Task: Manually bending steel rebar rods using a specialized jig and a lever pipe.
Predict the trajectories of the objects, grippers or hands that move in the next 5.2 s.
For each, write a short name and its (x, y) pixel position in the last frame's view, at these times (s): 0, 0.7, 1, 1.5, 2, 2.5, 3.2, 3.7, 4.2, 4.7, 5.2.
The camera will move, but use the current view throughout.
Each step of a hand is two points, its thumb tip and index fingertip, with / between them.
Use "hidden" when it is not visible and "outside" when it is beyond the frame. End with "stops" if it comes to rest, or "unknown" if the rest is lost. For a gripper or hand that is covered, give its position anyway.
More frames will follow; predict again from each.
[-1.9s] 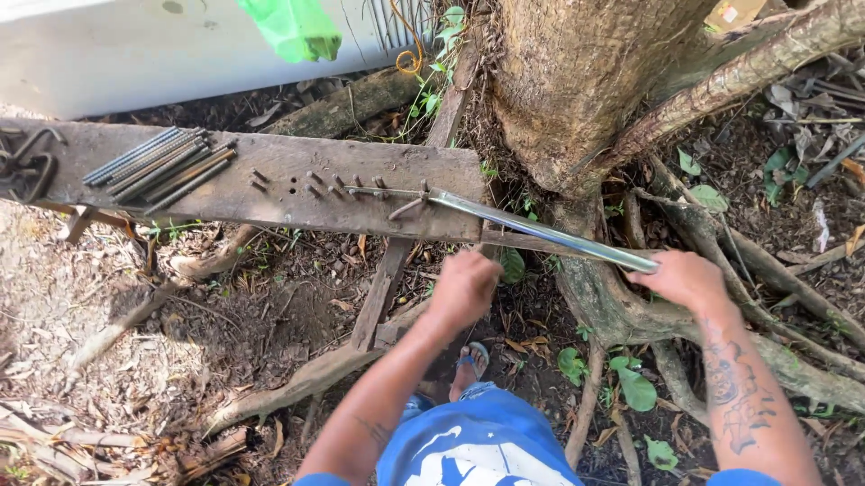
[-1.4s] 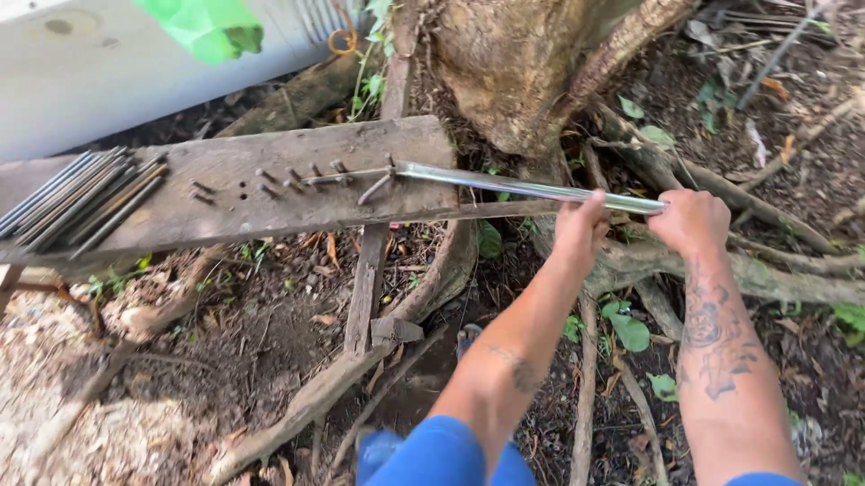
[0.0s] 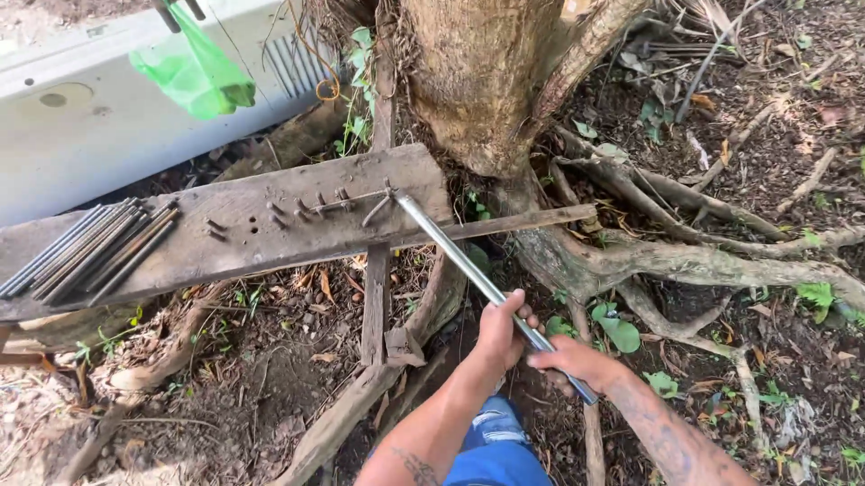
shiny steel lever pipe: (495, 296) (490, 273) (481, 280) (489, 280) (483, 285) (457, 326) (354, 347) (361, 357) (348, 341) (331, 335) (324, 340)
left hand: (520, 291)/(516, 300) (512, 266)/(511, 276) (502, 273)/(502, 283) (504, 270)/(506, 282) (506, 276)/(504, 289) (487, 328)/(479, 338) (349, 406)/(338, 405) (323, 400)/(317, 401) (317, 386)/(314, 385) (273, 448)/(261, 429) (287, 453)/(272, 453)
right hand: (533, 362)/(550, 369) (527, 342)/(544, 342) (523, 340)/(536, 338) (527, 342)/(530, 342) (537, 344)/(535, 348) (487, 411)/(489, 414) unknown

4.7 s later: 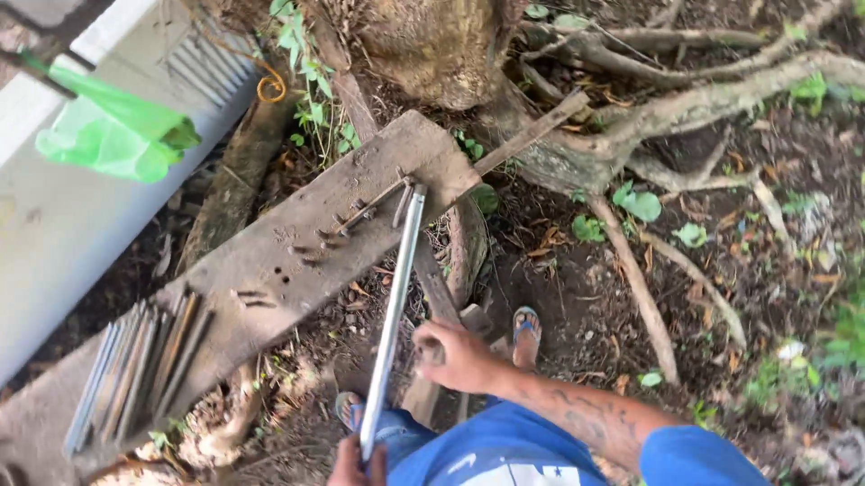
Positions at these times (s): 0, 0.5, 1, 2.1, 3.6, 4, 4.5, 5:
shiny steel lever pipe: (391, 324) (395, 337) (399, 331) (454, 340) (439, 334) (438, 329) (438, 330) (436, 321)
short steel rebar rod: (377, 201) (377, 201) (377, 201) (377, 201) (374, 180) stops
left hand: (383, 448)/(364, 435) (397, 447)/(382, 452) (395, 452)/(380, 450) (465, 458)/(449, 457) (464, 448)/(444, 444) (463, 445)/(447, 441) (459, 444)/(446, 441) (457, 435)/(449, 434)
right hand: (420, 377)/(416, 353) (402, 297)/(402, 302) (408, 297)/(404, 303) (451, 319)/(452, 323) (415, 157)/(409, 156) stops

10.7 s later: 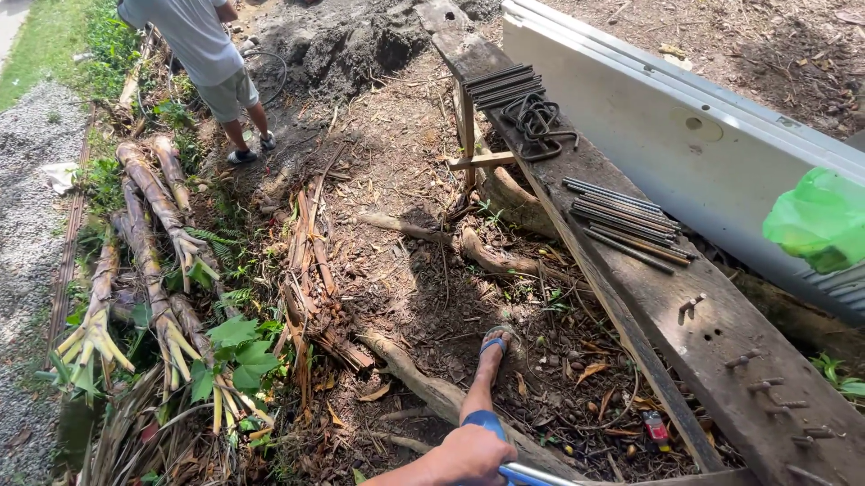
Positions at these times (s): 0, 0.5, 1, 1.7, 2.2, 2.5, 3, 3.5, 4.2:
shiny steel lever pipe: (543, 478) outside outside outside outside (582, 485) outside outside outside
short steel rebar rod: hidden outside (817, 476) (797, 461) (782, 461) (771, 456) (771, 456) (783, 461) (775, 443)
left hand: (500, 481)/(504, 469) (501, 470)/(504, 458) (483, 473)/(481, 453) (498, 468)/(496, 448) (497, 468)/(500, 447) (485, 459)/(484, 439) (740, 478)/(740, 453) (757, 429)/(752, 414) (758, 428)/(755, 411)

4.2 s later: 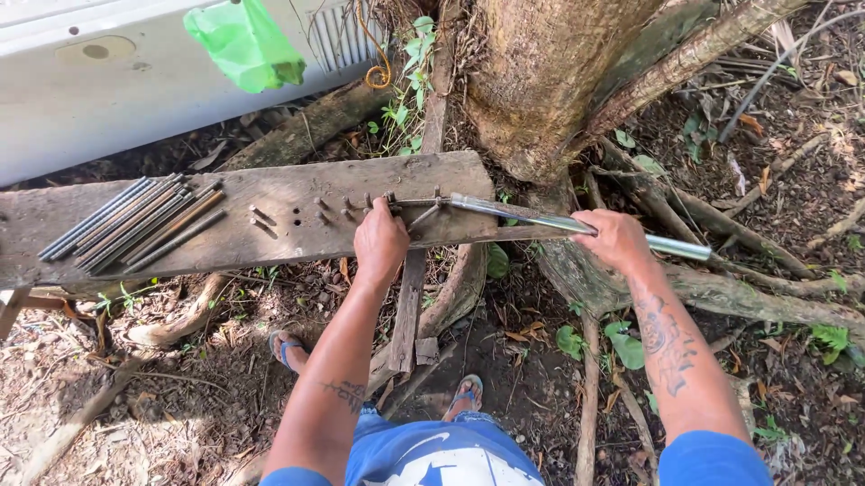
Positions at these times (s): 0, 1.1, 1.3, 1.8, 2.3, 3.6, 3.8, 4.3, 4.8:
shiny steel lever pipe: (578, 227) (572, 222) (573, 223) (575, 224) (579, 229) (594, 252) (569, 284) (557, 272) (536, 269)
short steel rebar rod: (416, 203) (415, 205) (416, 203) (416, 203) (417, 204) (422, 201) (430, 179) (433, 188) (427, 188)
left hand: (396, 217)/(384, 211) (397, 218)/(384, 209) (398, 218)/(385, 209) (394, 218)/(386, 212) (398, 219)/(388, 211) (405, 211)/(395, 198) (409, 198)/(400, 183) (415, 205)/(404, 193) (410, 200)/(400, 192)
right hand: (570, 240)/(572, 219) (575, 232)/(566, 213) (585, 237)/(578, 215) (586, 238)/(576, 213) (590, 240)/(583, 218) (660, 285)/(658, 287) (615, 342)/(636, 352) (618, 333)/(635, 339) (596, 340)/(610, 335)

